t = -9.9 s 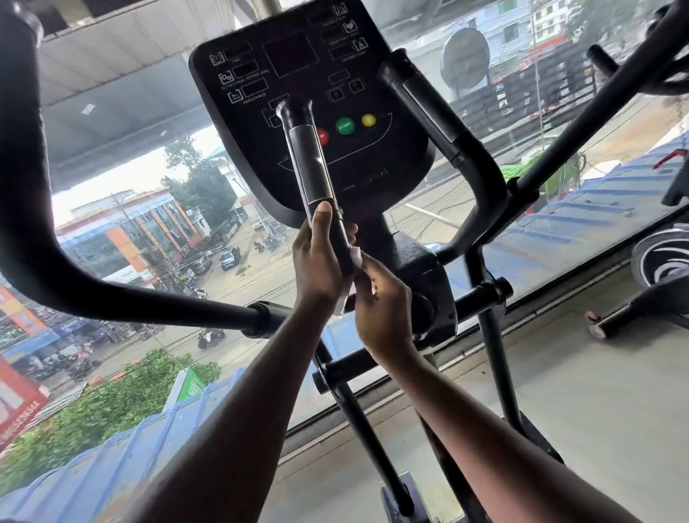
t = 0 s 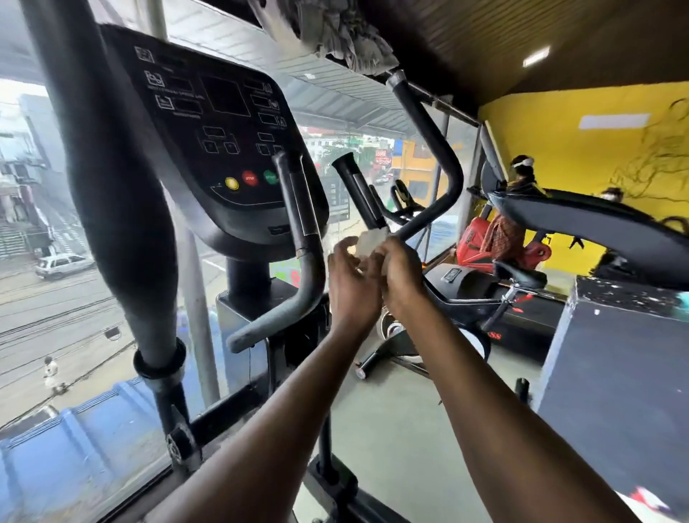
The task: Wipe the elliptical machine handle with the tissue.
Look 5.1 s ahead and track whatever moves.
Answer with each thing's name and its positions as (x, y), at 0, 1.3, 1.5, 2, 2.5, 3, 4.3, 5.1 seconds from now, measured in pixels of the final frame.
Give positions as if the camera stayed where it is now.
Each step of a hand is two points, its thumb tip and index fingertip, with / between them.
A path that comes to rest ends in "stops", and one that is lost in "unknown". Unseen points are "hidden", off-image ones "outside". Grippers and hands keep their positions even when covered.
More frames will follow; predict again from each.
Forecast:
white tissue: (370, 243) (350, 167) (353, 174) (360, 191) (368, 208) (352, 177) (390, 247) (391, 269)
left hand: (376, 254)/(369, 247) (331, 174)/(356, 179) (330, 176)/(350, 180) (331, 174)/(339, 183) (331, 182)/(348, 188) (339, 185)/(363, 191) (369, 220)/(390, 237) (379, 251)/(385, 258)
right hand: (384, 242)/(373, 244) (361, 173)/(359, 169) (357, 156)/(353, 167) (340, 207)/(344, 165) (366, 221)/(360, 212) (353, 175)/(353, 170) (396, 250)/(395, 228) (394, 271)/(391, 264)

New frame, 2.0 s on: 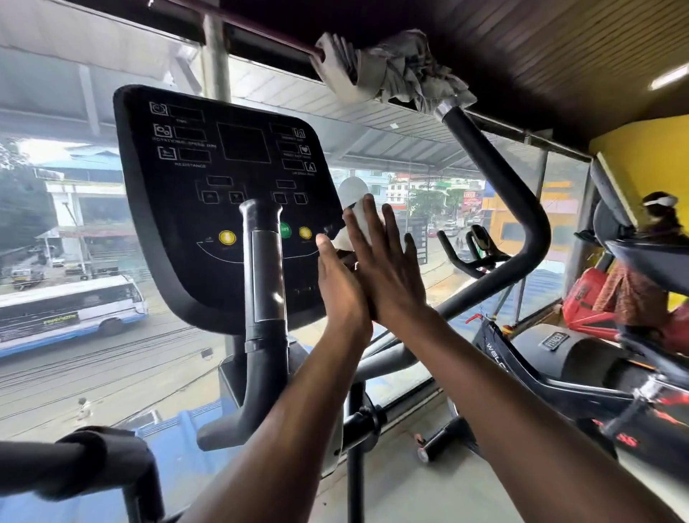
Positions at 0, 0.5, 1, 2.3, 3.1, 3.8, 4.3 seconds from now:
white tissue: (375, 251) (386, 275) (365, 233) (416, 334) (421, 364) (392, 365) (375, 358)
left hand: (324, 231)/(350, 240) (327, 240)/(360, 247) (340, 244)/(378, 251) (388, 291)/(422, 316) (402, 336)/(417, 345) (397, 375)/(395, 376) (374, 364)/(379, 363)
right hand: (349, 272)/(353, 217) (381, 294)/(376, 280) (363, 231)/(370, 223) (425, 340)/(427, 305) (426, 369)/(420, 358) (446, 352)/(433, 349) (408, 316)/(401, 343)

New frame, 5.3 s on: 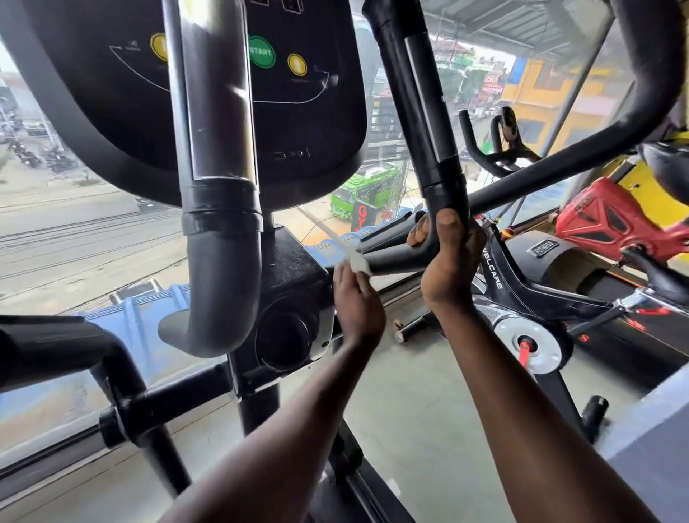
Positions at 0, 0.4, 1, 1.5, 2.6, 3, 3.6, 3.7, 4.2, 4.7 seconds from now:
white tissue: (358, 262) (382, 246) (378, 246) (375, 246) hidden hidden hidden hidden (378, 27) (388, 26)
left hand: (359, 270)/(362, 256) (377, 257)/(390, 249) (347, 259)/(358, 269) (365, 249)/(371, 266) (413, 236)/(412, 265) (421, 243)/(423, 264) (352, 112)/(426, 150) (338, 99)/(403, 134) (348, 66)/(410, 94) (359, 31)/(410, 65)
right hand: (439, 208)/(423, 233) (437, 209)/(422, 234) (437, 208)/(423, 232) (438, 206)/(423, 232) (453, 208)/(434, 226) (452, 210)/(429, 227) (432, 209)/(407, 191) (434, 171)/(412, 159) (381, 48)/(377, 35) (412, 28)/(417, 19)

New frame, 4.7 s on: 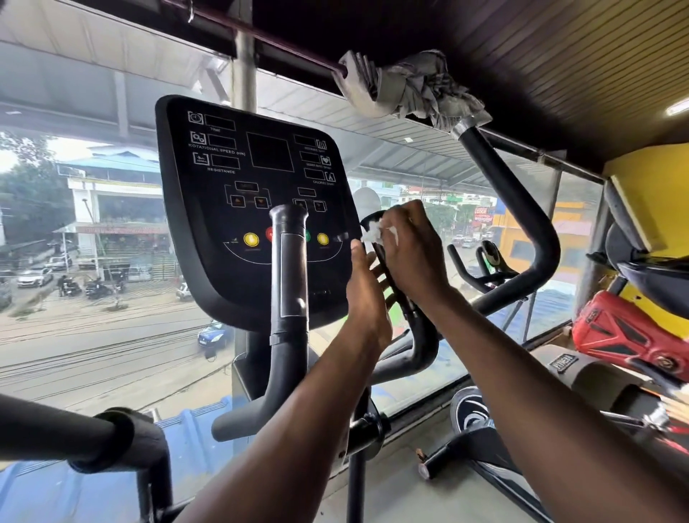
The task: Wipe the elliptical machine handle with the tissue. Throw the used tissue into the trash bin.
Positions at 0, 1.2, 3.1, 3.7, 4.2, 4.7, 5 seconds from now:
white tissue: (374, 233) hidden hidden (448, 383) outside hidden hidden
left hand: (358, 239)/(388, 248) (391, 236)/(390, 257) (435, 345)/(434, 360) (442, 390)/(418, 372) outside unknown
right hand: (386, 234)/(389, 229) (415, 272)/(398, 301) (408, 386)/(381, 378) (449, 372)/(436, 372) unknown

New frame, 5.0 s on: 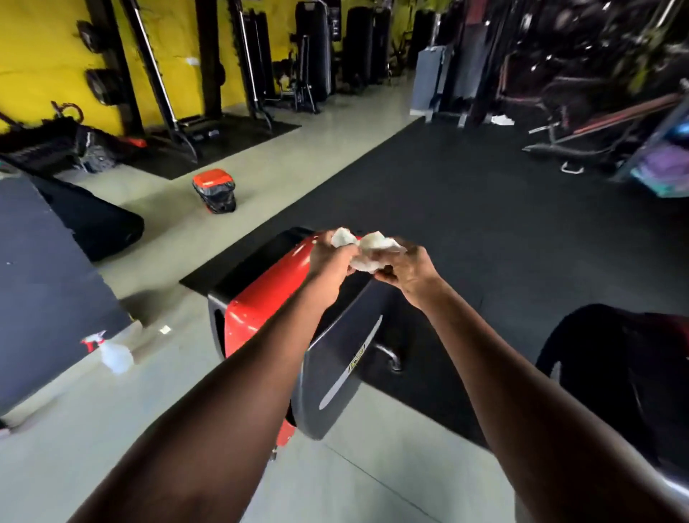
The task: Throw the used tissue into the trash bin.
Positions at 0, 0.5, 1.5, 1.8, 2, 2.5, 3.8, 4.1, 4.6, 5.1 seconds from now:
white tissue: (366, 249) (455, 176) (407, 111) (373, 103) (350, 102) (287, 97) (199, 109) (191, 116) (199, 136) (209, 162)
left hand: (365, 248)/(364, 239) (446, 172)/(444, 163) (404, 111)/(403, 105) (369, 102)/(368, 100) (345, 96)/(347, 97) (285, 98)/(286, 96) (196, 109)/(195, 106) (187, 116)/(186, 113) (196, 138)/(194, 135) (206, 162)/(206, 160)
right hand: (375, 250)/(379, 243) (457, 171)/(458, 173) (408, 109)/(408, 107) (373, 102)/(372, 97) (350, 101)/(349, 98) (287, 96)/(288, 95) (198, 108)/(199, 108) (190, 116)/(190, 115) (201, 137)/(200, 135) (212, 162)/(210, 165)

